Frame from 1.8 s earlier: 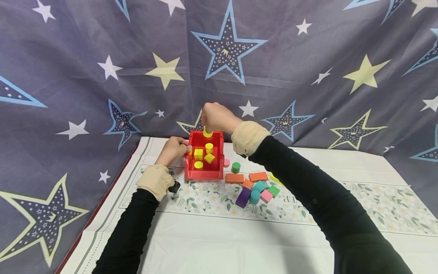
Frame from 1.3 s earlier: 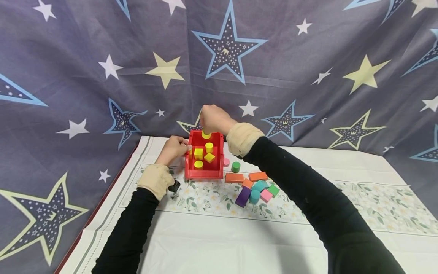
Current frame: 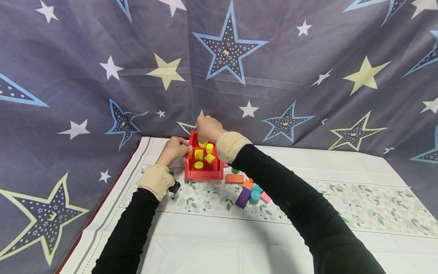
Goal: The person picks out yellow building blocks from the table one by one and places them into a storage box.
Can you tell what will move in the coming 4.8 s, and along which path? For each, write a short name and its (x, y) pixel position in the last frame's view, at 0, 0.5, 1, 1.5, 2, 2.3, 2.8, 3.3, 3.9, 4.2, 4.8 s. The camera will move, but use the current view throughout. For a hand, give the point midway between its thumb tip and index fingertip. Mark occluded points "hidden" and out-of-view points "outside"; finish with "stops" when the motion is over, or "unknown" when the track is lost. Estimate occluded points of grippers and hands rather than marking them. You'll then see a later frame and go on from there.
yellow cylinder block: (203, 144) (202, 147) (202, 151) (202, 154) (202, 157) (203, 158) (203, 160) (202, 162) stops
right hand: (197, 138) (195, 141) (195, 141) (196, 146) (196, 149) (196, 151) (196, 153) (193, 155) stops

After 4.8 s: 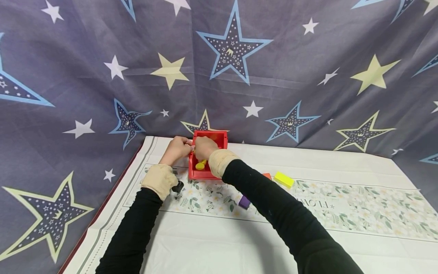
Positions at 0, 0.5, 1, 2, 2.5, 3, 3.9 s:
right hand: (194, 155) (195, 154) (194, 155) (193, 155) (193, 155) (196, 152) (227, 139)

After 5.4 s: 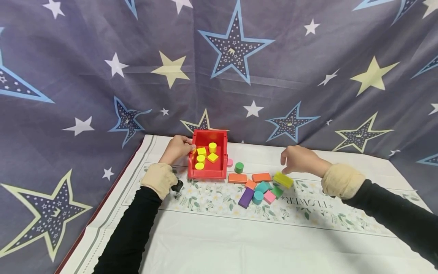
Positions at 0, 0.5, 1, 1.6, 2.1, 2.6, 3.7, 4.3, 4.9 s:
yellow rectangular block: (283, 180) (283, 180) (283, 180) (282, 179) (282, 179) (282, 179) (282, 179) (279, 159) (265, 143)
right hand: (277, 170) (280, 176) (279, 178) (278, 181) (277, 181) (278, 181) (279, 180) (274, 160) (262, 145)

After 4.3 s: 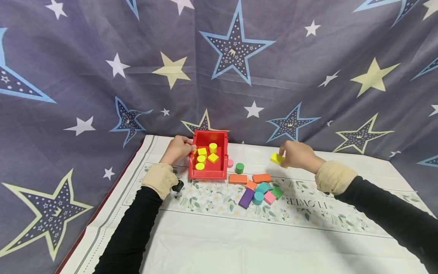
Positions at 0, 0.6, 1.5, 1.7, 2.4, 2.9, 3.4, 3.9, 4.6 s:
yellow rectangular block: (279, 160) (265, 143) (235, 133) (230, 133) (218, 137) (216, 144) (212, 147) hidden hidden
right hand: (275, 160) (262, 145) (234, 134) (229, 132) (212, 136) (206, 144) (204, 152) (204, 157) (204, 157)

